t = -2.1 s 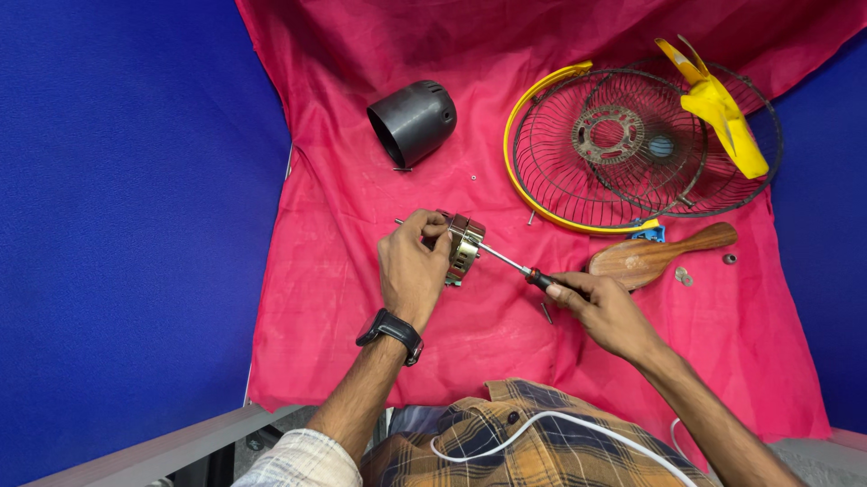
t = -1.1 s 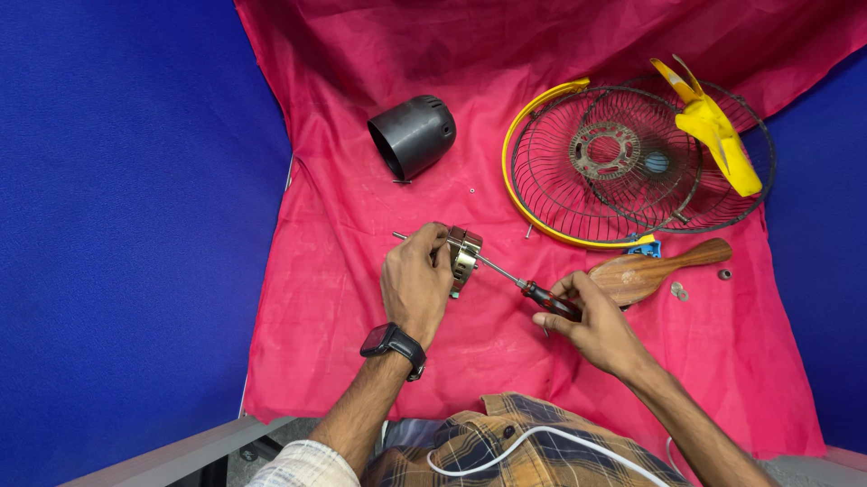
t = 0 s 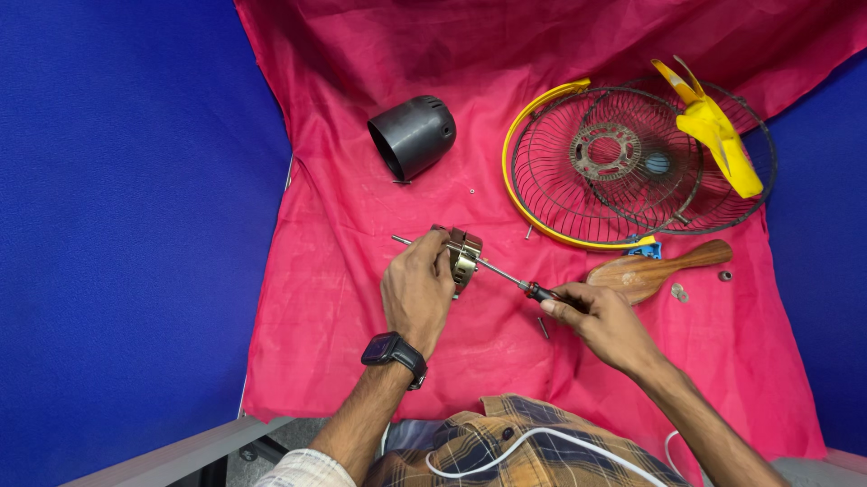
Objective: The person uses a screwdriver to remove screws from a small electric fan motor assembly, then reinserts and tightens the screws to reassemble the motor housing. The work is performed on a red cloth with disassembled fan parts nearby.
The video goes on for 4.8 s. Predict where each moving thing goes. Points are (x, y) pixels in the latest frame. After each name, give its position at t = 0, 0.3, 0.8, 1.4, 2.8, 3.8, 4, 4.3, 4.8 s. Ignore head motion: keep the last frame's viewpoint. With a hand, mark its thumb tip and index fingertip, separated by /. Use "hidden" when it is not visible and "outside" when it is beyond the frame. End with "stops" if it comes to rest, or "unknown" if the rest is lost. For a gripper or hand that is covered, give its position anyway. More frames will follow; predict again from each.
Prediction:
right hand: (545, 308)/(549, 305) (542, 317)/(555, 308) (545, 312)/(556, 307) (543, 311)/(552, 307) (541, 310)/(546, 310) (547, 310)/(548, 318) (538, 327)/(561, 311) (540, 317)/(550, 313) (542, 317)/(553, 314)

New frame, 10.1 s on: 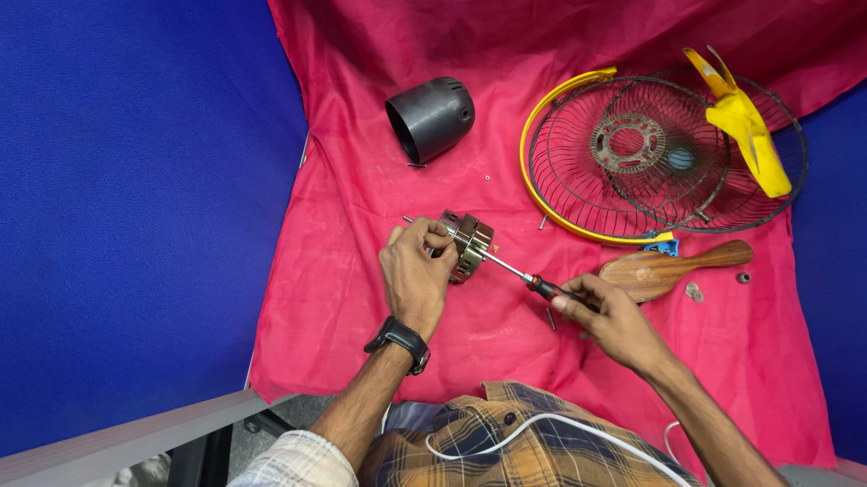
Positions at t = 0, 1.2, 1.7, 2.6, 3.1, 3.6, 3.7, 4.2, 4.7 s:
right hand: (559, 305)/(561, 305) (549, 313)/(560, 299) (555, 306)/(558, 288) (564, 298)/(549, 299) (547, 314)/(561, 301) (558, 308)/(560, 305) (557, 304)/(554, 309) (553, 304)/(551, 306) (538, 305)/(536, 319)

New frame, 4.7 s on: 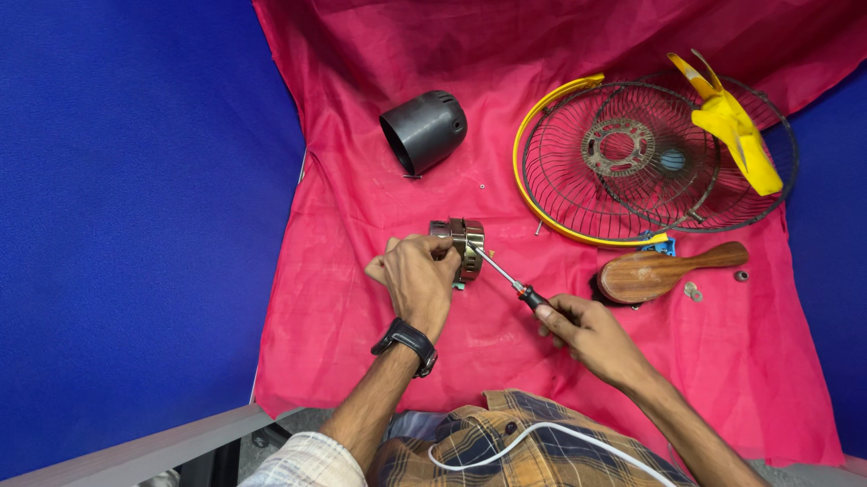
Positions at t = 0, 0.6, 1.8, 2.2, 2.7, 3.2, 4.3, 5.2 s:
left hand: (453, 253)/(450, 244) (451, 252)/(446, 238) (452, 249)/(448, 244) (455, 249)/(449, 246) (455, 249)/(449, 246) (454, 248)/(448, 245) (452, 248)/(448, 238) (472, 240)/(455, 229)
right hand: (537, 311)/(536, 325) (538, 318)/(534, 338) (543, 315)/(545, 332) (541, 316)/(540, 331) (541, 315)/(540, 330) (542, 316)/(540, 331) (529, 332)/(545, 318) (527, 325)/(537, 326)

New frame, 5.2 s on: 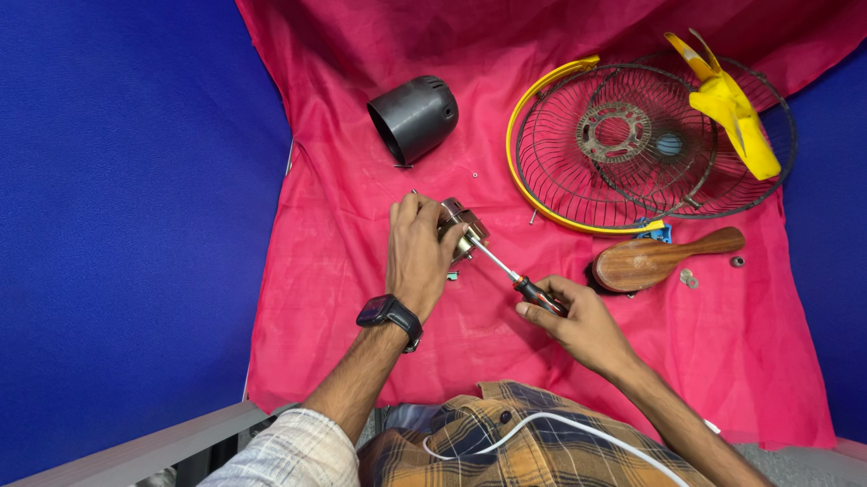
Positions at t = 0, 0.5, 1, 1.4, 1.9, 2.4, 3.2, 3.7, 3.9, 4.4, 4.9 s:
metal fan motor: (459, 230) (465, 226) (464, 228) (457, 232) (454, 232) (454, 234) (450, 234) (451, 236) (449, 235) (449, 246) (455, 257)
black and red screwdriver: (520, 281) (525, 270) (525, 273) (522, 276) (518, 278) (518, 279) (516, 276) (515, 281) (513, 287) (543, 292) (549, 265)
left hand: (463, 226)/(445, 215) (465, 224)/(460, 201) (466, 225)/(456, 211) (454, 231)/(450, 207) (448, 237)/(448, 211) (447, 240)/(447, 212) (443, 239)/(443, 212) (443, 239)/(445, 211) (442, 240)/(444, 211) (464, 246)/(433, 243) (472, 239)/(456, 216)
right hand: (520, 310)/(530, 311) (523, 299)/(529, 300) (524, 302)/(533, 293) (523, 302)/(532, 284) (518, 305)/(544, 298) (522, 305)/(540, 297) (531, 291)/(537, 308) (520, 300)/(534, 305) (530, 280)/(518, 313) (557, 290)/(551, 318) (530, 292)/(533, 299)

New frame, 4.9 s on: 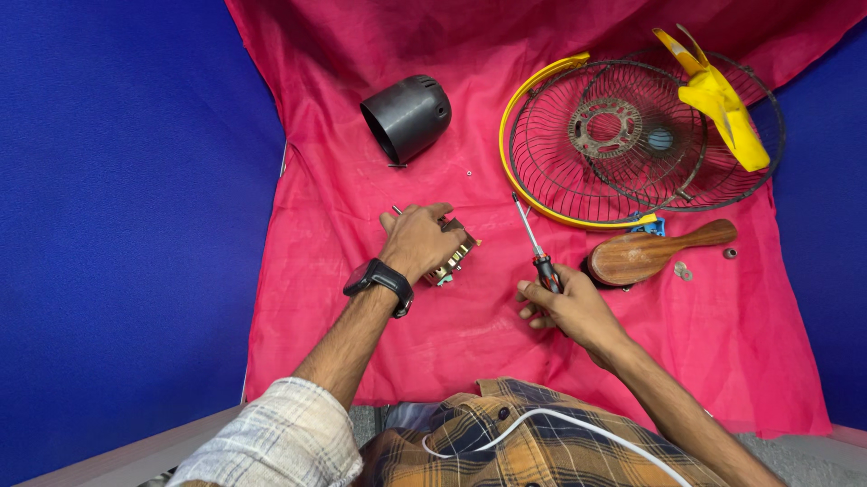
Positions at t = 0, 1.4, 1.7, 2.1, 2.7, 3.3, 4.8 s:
metal fan motor: (447, 252) (459, 238) (458, 236) (457, 244) (455, 246) (451, 249) (450, 240)
black and red screwdriver: (540, 258) (524, 272) (499, 300) stops
long metal screw: (527, 212) (527, 212) hidden hidden hidden hidden (472, 220)
left hand: (464, 233)/(448, 211) (474, 269)/(442, 218) (476, 251)/(434, 229) (460, 230)/(430, 227) (430, 217)/(423, 221) (433, 227)/(428, 226) (438, 234)/(429, 229)
right hand: (523, 286)/(526, 292) (522, 303)/(544, 287) (522, 232)/(529, 219) (523, 219)/(520, 215) (521, 230)/(522, 223) (468, 178)/(467, 175) (485, 228)/(483, 214)

